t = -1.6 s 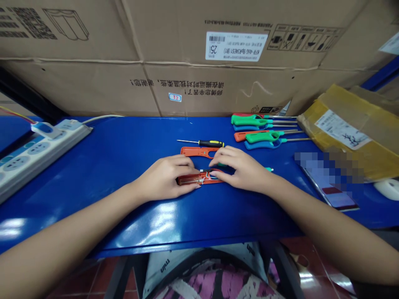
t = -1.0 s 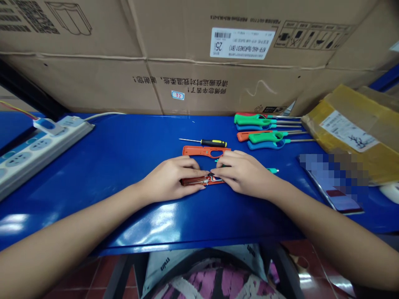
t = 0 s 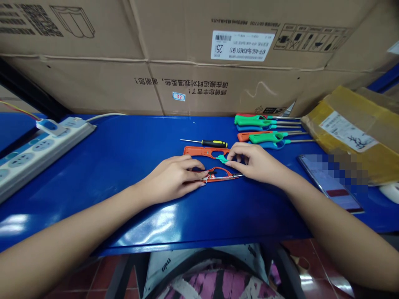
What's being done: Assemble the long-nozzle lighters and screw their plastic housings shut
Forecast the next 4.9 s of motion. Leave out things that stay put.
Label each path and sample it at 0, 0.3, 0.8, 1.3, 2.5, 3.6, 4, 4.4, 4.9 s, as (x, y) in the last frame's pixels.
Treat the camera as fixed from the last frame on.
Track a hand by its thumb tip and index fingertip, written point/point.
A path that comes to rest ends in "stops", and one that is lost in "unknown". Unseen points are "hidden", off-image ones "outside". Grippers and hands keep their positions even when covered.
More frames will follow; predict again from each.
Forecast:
orange lighter body with long metal nozzle: (215, 176) (215, 175) (212, 177) (212, 176) (210, 167) (211, 170) (210, 167) stops
small green plastic trigger: (223, 159) (221, 159) (211, 168) (215, 171) (222, 167) (216, 168) (214, 163) stops
left hand: (203, 184)/(209, 179) (200, 181)/(211, 176) (206, 167)/(205, 169) (209, 174)/(210, 172) (204, 173)/(204, 165) (207, 176)/(211, 166) (205, 168)/(208, 161) (207, 170)/(210, 160) (205, 171)/(211, 158)
right hand: (226, 162)/(229, 165) (226, 163)/(229, 165) (218, 174)/(215, 172) (217, 175)/(211, 171) (224, 171)/(221, 168) (216, 173)/(212, 165) (216, 168)/(212, 162) (216, 166)/(213, 159) (220, 162)/(220, 154)

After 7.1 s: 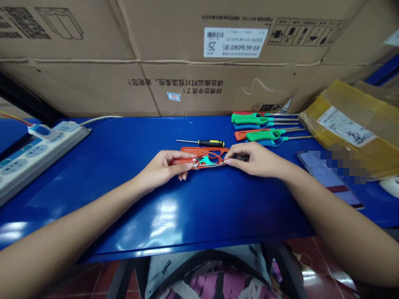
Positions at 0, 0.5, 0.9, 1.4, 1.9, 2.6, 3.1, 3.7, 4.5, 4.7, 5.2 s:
orange lighter body with long metal nozzle: (204, 164) (206, 173) (207, 173) (208, 173) (209, 173) (211, 171) (213, 171) (208, 171) (208, 172) (206, 172) (209, 170)
small green plastic trigger: (206, 160) (210, 170) (209, 168) (209, 169) (209, 169) (209, 169) (213, 169) (210, 168) (209, 168) (208, 167) (212, 167)
left hand: (198, 167)/(199, 159) (197, 176)/(202, 169) (197, 178)/(206, 165) (203, 177)/(208, 176) (204, 179)/(206, 177) (199, 182)/(209, 175) (198, 185)/(213, 174) (189, 168)/(197, 166) (185, 167)/(197, 165) (182, 163)/(195, 162) (182, 164)/(194, 163)
right hand: (225, 162)/(224, 164) (228, 169)/(227, 172) (224, 168)/(222, 167) (215, 172)/(214, 175) (219, 170)/(214, 173) (222, 157)/(222, 160) (223, 167)/(228, 169) (216, 164)/(212, 161) (212, 169)/(206, 168) (211, 169)/(207, 168) (219, 156)/(211, 153)

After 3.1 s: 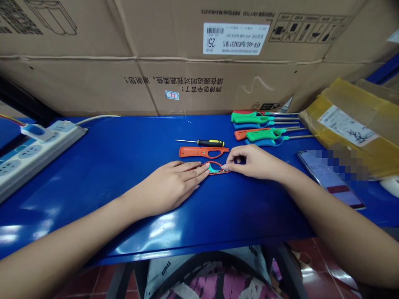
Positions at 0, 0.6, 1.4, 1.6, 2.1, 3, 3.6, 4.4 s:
left hand: (197, 186)/(212, 175) (188, 168)/(196, 166) (185, 168)/(196, 165) (181, 164)/(195, 162) (181, 165)/(193, 163) (191, 174)/(194, 168) (191, 170)/(191, 165) (193, 175)/(195, 172)
right hand: (223, 167)/(228, 169) (216, 165)/(212, 162) (212, 169)/(206, 168) (211, 170)/(207, 169) (219, 156)/(211, 154) (215, 168)/(208, 163) (227, 147)/(223, 147) (216, 170)/(211, 160)

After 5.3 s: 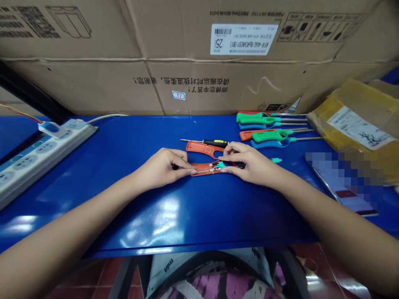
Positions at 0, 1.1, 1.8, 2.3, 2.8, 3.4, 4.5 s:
left hand: (196, 172)/(198, 175) (198, 168)/(202, 165) (198, 174)/(205, 164) (201, 175)/(205, 175) (202, 177)/(205, 180) (201, 174)/(208, 173) (204, 175)/(208, 174)

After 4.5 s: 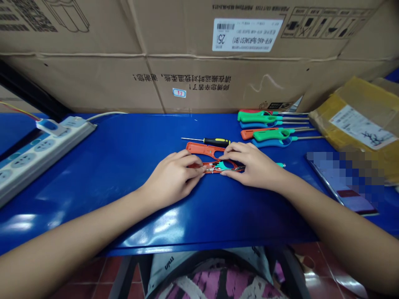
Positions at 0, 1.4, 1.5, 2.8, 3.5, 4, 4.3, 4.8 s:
orange plastic housing cover: (207, 150) (203, 153) (203, 153) (216, 153) (209, 171) (209, 170) (210, 172) (211, 165)
left hand: (205, 174)/(209, 173) (199, 171)/(203, 172) (199, 169)/(201, 168) (198, 154)/(204, 155) (201, 182)/(200, 170) (202, 179)/(199, 171) (203, 182)/(200, 172) (198, 174)/(202, 163)
right hand: (223, 173)/(218, 161) (219, 175)/(216, 162) (217, 176)/(214, 162) (240, 150)/(230, 148) (235, 173)/(238, 170) (234, 172)/(236, 170) (235, 172)/(239, 171) (233, 169)/(238, 167)

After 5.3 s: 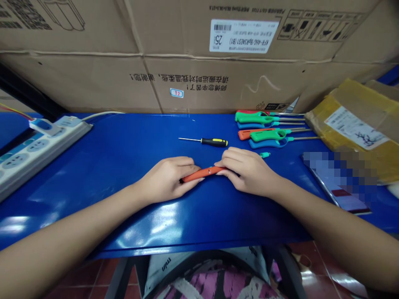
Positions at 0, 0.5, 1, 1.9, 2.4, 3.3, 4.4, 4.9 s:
orange lighter body with long metal nozzle: (212, 173) (215, 171) (215, 166) (213, 167) (212, 169) (209, 168) (213, 164) (215, 172)
orange plastic housing cover: (206, 170) (210, 170) (210, 163) (208, 165) (206, 165) (204, 165) (207, 161) (210, 169)
left hand: (201, 179)/(205, 176) (208, 184)/(211, 173) (206, 174)/(208, 159) (199, 175)/(203, 168) (199, 176)/(205, 166) (201, 175)/(211, 165) (199, 166)/(203, 158) (201, 179)/(205, 166)
right hand: (220, 170)/(217, 170) (218, 171)/(215, 171) (217, 171)/(210, 160) (226, 168)/(219, 167) (227, 169)/(231, 170) (219, 171)/(208, 159) (225, 154)/(216, 147) (213, 149)/(210, 135)

